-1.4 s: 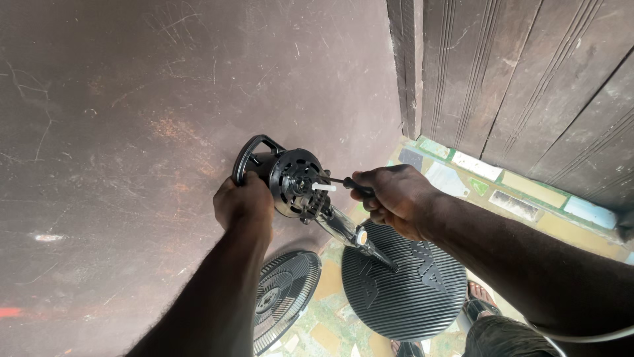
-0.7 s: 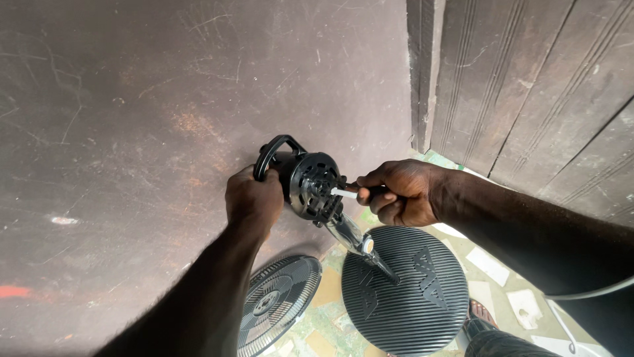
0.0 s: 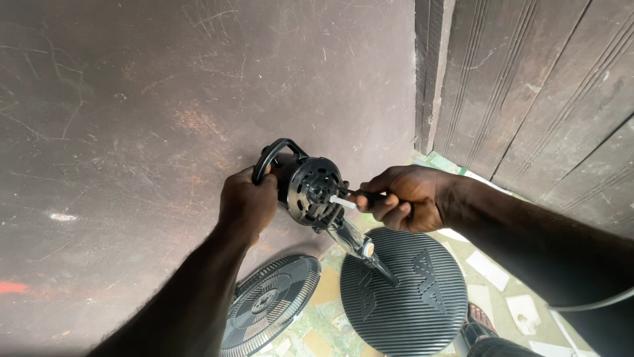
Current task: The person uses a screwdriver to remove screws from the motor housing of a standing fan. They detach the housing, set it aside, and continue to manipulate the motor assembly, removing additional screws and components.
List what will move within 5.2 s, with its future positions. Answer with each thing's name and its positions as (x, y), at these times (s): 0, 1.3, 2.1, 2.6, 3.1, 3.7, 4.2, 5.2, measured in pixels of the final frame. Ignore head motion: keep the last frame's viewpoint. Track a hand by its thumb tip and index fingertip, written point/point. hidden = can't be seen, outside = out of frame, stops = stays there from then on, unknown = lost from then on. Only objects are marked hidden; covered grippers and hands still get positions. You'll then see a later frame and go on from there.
black-handled screwdriver: (369, 196) (378, 195) (375, 185) (376, 184) (375, 176) (377, 174) (370, 173) (377, 175)
left hand: (271, 179)/(278, 185) (280, 172)/(280, 175) stops
right hand: (362, 185)/(355, 200) (377, 184)/(371, 195) (369, 172)/(370, 193) (372, 171)/(384, 202) (371, 165)/(383, 190) (372, 179)/(374, 178) (369, 171)/(379, 170) (377, 164)/(379, 182)

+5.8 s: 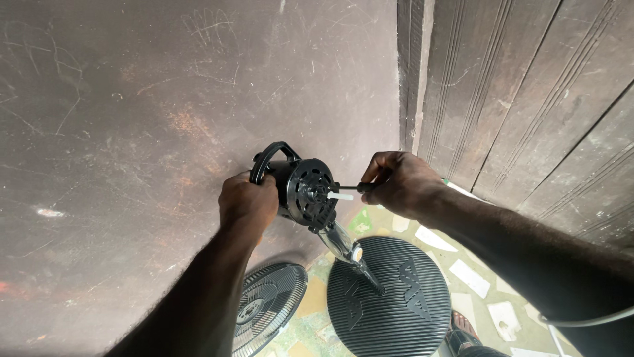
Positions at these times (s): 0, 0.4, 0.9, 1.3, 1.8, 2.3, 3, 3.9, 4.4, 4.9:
black-handled screwdriver: (365, 186) (358, 190) (367, 192) (366, 190) (377, 204) (366, 189) (367, 189) (323, 235) (400, 177) (359, 173)
left hand: (270, 178)/(268, 187) (270, 179)/(266, 187) (268, 177)/(268, 186) (268, 176)/(268, 187) (270, 176)/(270, 186) (272, 177)/(269, 184) (275, 180)/(274, 188) (324, 253)/(322, 259) (265, 152)/(268, 181) (281, 165)/(279, 181)
right hand: (352, 192)/(357, 189) (355, 186)/(364, 196) (367, 172)/(362, 201) (362, 173)/(363, 193) (364, 191)/(361, 200) (337, 183)/(340, 193) (337, 188)/(348, 200) (320, 271)/(321, 263) (421, 173)/(404, 177) (348, 179)/(352, 178)

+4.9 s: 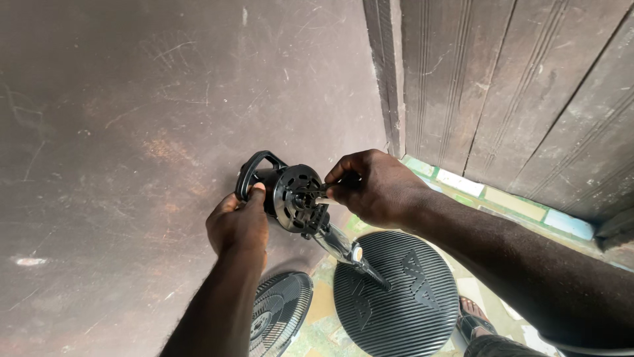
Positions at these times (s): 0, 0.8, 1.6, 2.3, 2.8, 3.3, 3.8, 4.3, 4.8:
black-handled screwdriver: (335, 185) (320, 193) (312, 181) (330, 193) (327, 193) (335, 190) (328, 188) (336, 184) (334, 187)
left hand: (260, 186)/(261, 201) (262, 191)/(264, 188) (266, 196)/(267, 186) (265, 195)/(267, 193) (265, 192)/(262, 184) (264, 194)/(266, 191) (261, 192)/(259, 187) (263, 195)/(257, 187) (266, 184)/(260, 179)
right hand: (325, 193)/(329, 191) (318, 184)/(317, 200) (325, 194)/(330, 198) (329, 191)/(345, 204) (331, 188)/(352, 200) (340, 171)/(349, 202) (327, 177)/(340, 195) (336, 190)/(338, 191) (337, 181)/(343, 190)

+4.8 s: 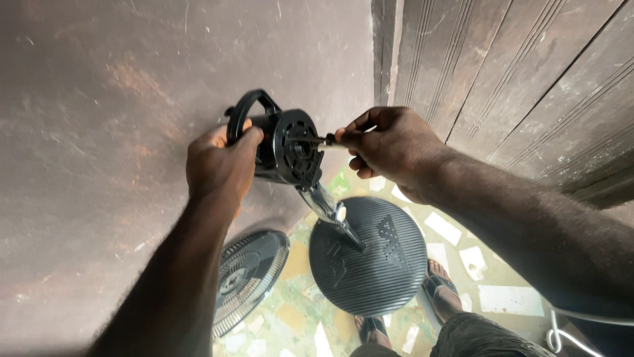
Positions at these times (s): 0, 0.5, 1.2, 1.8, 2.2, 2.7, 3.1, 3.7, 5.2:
black-handled screwdriver: (333, 140) (332, 139) (335, 139) (335, 135) (331, 135) (331, 134) (327, 134) (336, 127) (331, 131)
left hand: (259, 131)/(252, 126) (275, 124)/(256, 125) (283, 131)/(244, 138) (253, 136)/(243, 136) (243, 132)/(245, 141) (246, 132)/(247, 141) (248, 133)/(249, 141) (249, 134)/(253, 144) (253, 131)/(253, 137)
right hand: (337, 132)/(342, 144) (345, 129)/(345, 144) (345, 134)/(341, 143) (354, 111)/(350, 142) (350, 112)/(344, 140) (330, 136)/(330, 136) (328, 137)/(341, 147) (335, 133)/(332, 132) (328, 134)/(341, 142)

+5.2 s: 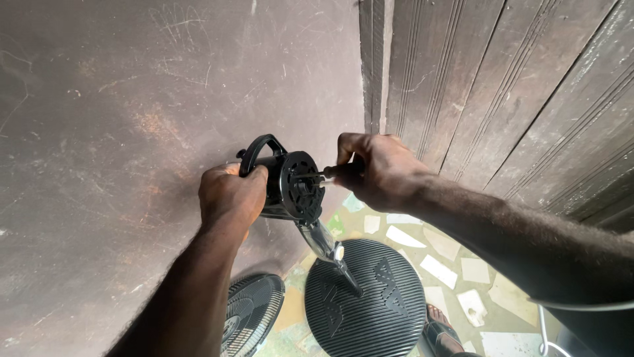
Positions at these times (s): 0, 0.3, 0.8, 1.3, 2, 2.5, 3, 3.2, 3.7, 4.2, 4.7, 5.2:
black-handled screwdriver: (334, 173) (332, 176) (337, 168) (339, 169) (334, 170) (338, 175) (329, 182) (321, 171) (381, 177) (365, 185) (345, 178) (344, 177)
black standing fan motor head: (286, 184) (288, 185) (290, 182) (290, 182) (291, 183) (294, 187) (297, 183) (298, 185) (293, 175) (293, 171) (296, 176) (294, 178)
left hand: (260, 173)/(260, 178) (262, 173)/(262, 175) (265, 171)/(263, 176) (265, 172)/(265, 176) (264, 172)/(263, 177) (268, 172)/(267, 176) (270, 168)/(267, 171) (272, 170)/(268, 172) (262, 163)/(264, 178) (263, 160)/(259, 178) (268, 161)/(258, 172) (267, 160)/(258, 166)
right hand: (331, 175)/(344, 182) (333, 159)/(349, 189) (344, 149)/(357, 172) (336, 179)/(339, 172) (338, 159)/(346, 165) (343, 180)/(348, 186) (334, 174)/(333, 187) (344, 178)/(322, 171) (397, 186)/(388, 188) (381, 184)/(370, 194) (336, 178)/(338, 185) (336, 177)/(343, 185)

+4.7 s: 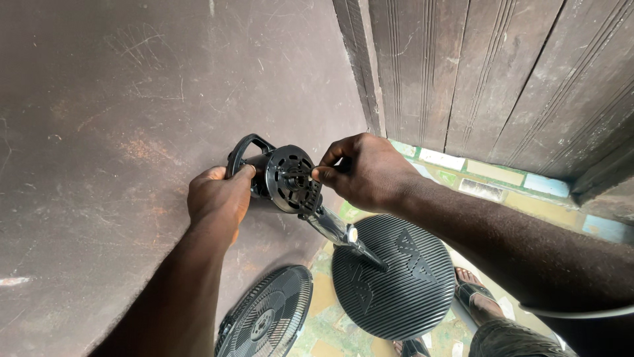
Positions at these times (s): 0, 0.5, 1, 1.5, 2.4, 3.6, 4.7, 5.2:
left hand: (250, 169)/(244, 180) (248, 168)/(243, 175) (252, 162)/(254, 181) (254, 160)/(258, 168) (259, 164)/(263, 178) (257, 164)/(256, 158) (255, 164)/(259, 159) (249, 164)/(253, 155)
right hand: (313, 176)/(321, 180) (314, 174)/(325, 180) (319, 178)/(327, 178) (321, 163)/(326, 174) (314, 156)/(325, 164) (309, 165)/(307, 182) (314, 169)/(334, 175) (320, 153)/(316, 168)

